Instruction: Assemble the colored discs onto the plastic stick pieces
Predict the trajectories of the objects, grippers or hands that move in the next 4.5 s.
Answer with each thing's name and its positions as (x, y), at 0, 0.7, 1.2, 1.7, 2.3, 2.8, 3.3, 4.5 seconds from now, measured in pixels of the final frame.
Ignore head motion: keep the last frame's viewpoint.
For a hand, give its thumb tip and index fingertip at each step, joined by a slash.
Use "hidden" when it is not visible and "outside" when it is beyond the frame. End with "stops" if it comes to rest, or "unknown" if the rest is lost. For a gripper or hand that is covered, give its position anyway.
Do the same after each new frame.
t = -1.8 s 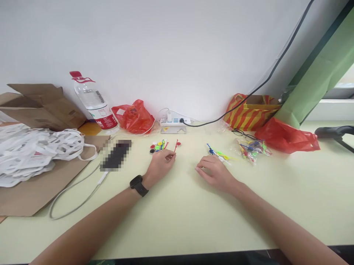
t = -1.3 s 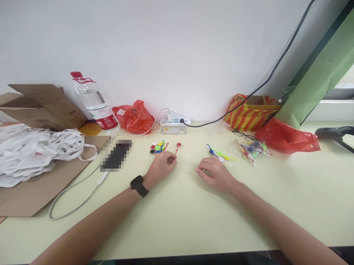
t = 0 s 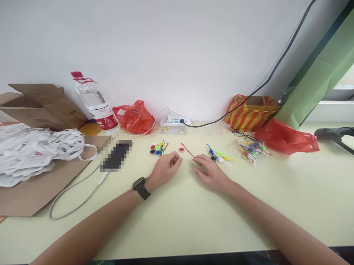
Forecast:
red plastic arrow stick: (188, 151) (186, 153) (188, 155) (197, 166) (191, 165) (191, 167) stops
red disc: (181, 149) (181, 149) (182, 151) (190, 169) stops
left hand: (181, 160)/(180, 163) (186, 170)/(183, 173) (185, 170)/(182, 172) (183, 162)/(181, 166) (186, 165)/(190, 166) (186, 169)/(194, 170) (187, 170)/(195, 171) (189, 179)/(193, 169)
right hand: (196, 170)/(191, 162) (193, 172)/(189, 162) (194, 170)/(192, 167) (203, 162)/(217, 174) (198, 168)/(197, 170) (199, 167)/(192, 169) (198, 169)/(194, 172) (198, 167)/(195, 168)

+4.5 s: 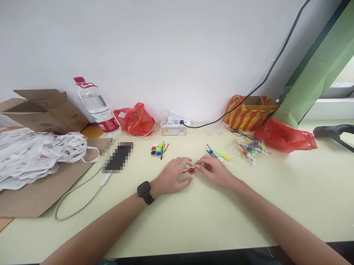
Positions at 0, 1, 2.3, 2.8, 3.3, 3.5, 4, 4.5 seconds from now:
small clear plastic bag: hidden hidden (220, 130) (203, 135) (192, 146) (189, 140) (188, 134) (194, 134)
left hand: (189, 179)/(193, 169) (183, 162)/(187, 156) (181, 159)/(183, 154) (202, 139)/(198, 115) (188, 132)/(188, 134) (189, 131)/(189, 137) (193, 126)/(192, 134) (196, 150)/(192, 145)
right hand: (197, 167)/(195, 168) (209, 150)/(205, 158) (221, 134)/(217, 134) (205, 131)/(207, 126) (202, 129)/(200, 119) (192, 141)/(188, 138) (195, 136)/(191, 139) (207, 122)/(212, 125)

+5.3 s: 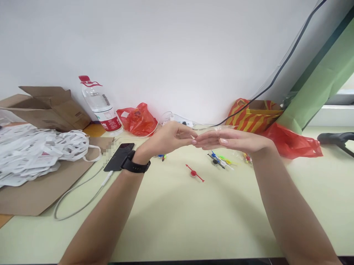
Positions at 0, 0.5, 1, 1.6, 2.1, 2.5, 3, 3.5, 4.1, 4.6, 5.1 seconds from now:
red plastic arrow stick: (195, 173) (195, 173) (195, 173) (195, 173) (194, 170) (202, 135) (198, 139) (179, 158) (180, 158) (183, 158) (186, 157)
red disc: (194, 173) (194, 173) (194, 173) (193, 173) (195, 171) (205, 135) (199, 140) (181, 157) (181, 157) (184, 157) (187, 155)
small clear plastic bag: (198, 138) (196, 153) (192, 151) (174, 138) (174, 138) (179, 141) (188, 144) (187, 148) (187, 149) (189, 148) (190, 144)
blue stick with disc: (213, 155) (213, 155) (213, 155) (213, 155) (213, 155) (213, 155) (213, 155) (213, 155) (218, 155) (227, 117) (211, 121)
green stick with disc: (222, 158) (222, 158) (222, 158) (222, 158) (222, 158) (222, 158) (222, 158) (222, 158) (223, 157) (223, 123) (205, 125)
left hand: (199, 143)/(200, 142) (208, 166)/(208, 161) (205, 172)/(218, 152) (180, 150)/(187, 136) (180, 148)/(188, 136) (185, 152)/(195, 140) (192, 155)/(204, 143) (192, 153)/(199, 146) (193, 155)/(199, 147) (194, 147)/(202, 143) (194, 145)/(204, 140)
right hand: (218, 144)/(196, 141) (201, 161)/(187, 162) (197, 174)/(183, 156) (197, 174)/(204, 171) (205, 167)/(203, 169) (214, 132)/(213, 137) (207, 134)/(202, 131) (212, 145)/(211, 142) (215, 154)/(211, 150) (226, 115)/(225, 111) (211, 116)/(213, 115)

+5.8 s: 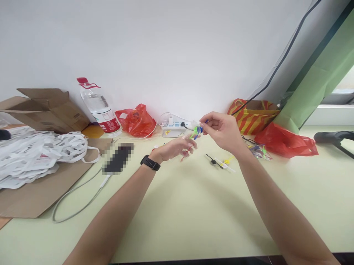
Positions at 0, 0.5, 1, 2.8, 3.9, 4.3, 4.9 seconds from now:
small clear plastic bag: (189, 142) (190, 144) (189, 145) (190, 143) (192, 153) (196, 158) (193, 146)
blue stick with disc: (199, 130) (198, 138) (199, 136) (194, 135) (191, 159) (200, 165) (196, 144)
green stick with disc: (195, 131) (191, 145) (189, 149) (188, 153) (197, 162) (194, 166) hidden
left hand: (194, 147)/(199, 140) (193, 148)/(202, 138) (195, 143)/(200, 142) (200, 139)/(200, 138) unknown
right hand: (200, 125)/(201, 126) (197, 133)/(196, 132) (202, 128)/(199, 127) (196, 132)/(193, 139) (199, 155)/(203, 154) (193, 139)/(198, 139) (214, 145)/(217, 145)

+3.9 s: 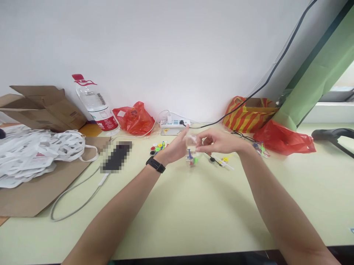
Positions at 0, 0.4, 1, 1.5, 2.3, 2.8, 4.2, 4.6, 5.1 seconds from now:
blue stick with disc: (190, 156) (199, 162) (195, 142) (199, 151) (201, 152) (202, 152) (198, 146) (195, 144) (196, 147)
green stick with disc: (195, 159) (193, 163) hidden hidden hidden hidden (194, 151) (193, 149) hidden
black stick with disc: (212, 160) (212, 160) (212, 160) (215, 157) (213, 119) (198, 146) (191, 145) (188, 144) (190, 146)
white stick with disc: (223, 163) (223, 163) (223, 163) (223, 163) (223, 163) (223, 163) (198, 136) (191, 143) (193, 146)
right hand: (198, 152)/(202, 152) (192, 136)/(197, 137) (213, 143)/(216, 142) (212, 162)/(215, 158) (213, 120)/(216, 120) (202, 129)/(202, 127) (198, 131)/(198, 133) (219, 143)/(219, 143) (222, 161)/(218, 159)

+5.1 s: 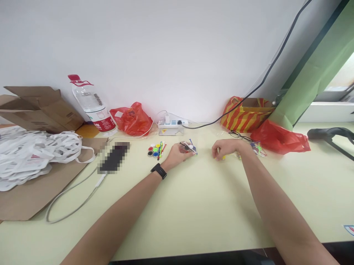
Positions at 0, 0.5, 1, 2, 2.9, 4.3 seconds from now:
small clear plastic bag: (189, 146) (190, 147) (191, 147) (199, 143) (200, 131) (185, 145)
blue stick with disc: (194, 147) (195, 147) (195, 148) hidden (205, 140) hidden
black stick with disc: (186, 146) (186, 147) (188, 149) hidden (196, 135) hidden
white stick with disc: (190, 146) (191, 147) hidden hidden (203, 138) hidden
yellow stick with disc: (223, 157) (204, 119) (198, 136) (203, 148) (207, 135) hidden
left hand: (197, 154)/(194, 151) (198, 154)/(195, 148) (199, 154)/(196, 149) (199, 159)/(198, 146) (196, 149)/(195, 151) (187, 141)/(185, 135)
right hand: (219, 161)/(216, 159) (210, 117)/(214, 117) (202, 130)/(202, 135) (201, 134)/(206, 138) (206, 123)/(206, 125) (192, 136)/(195, 140)

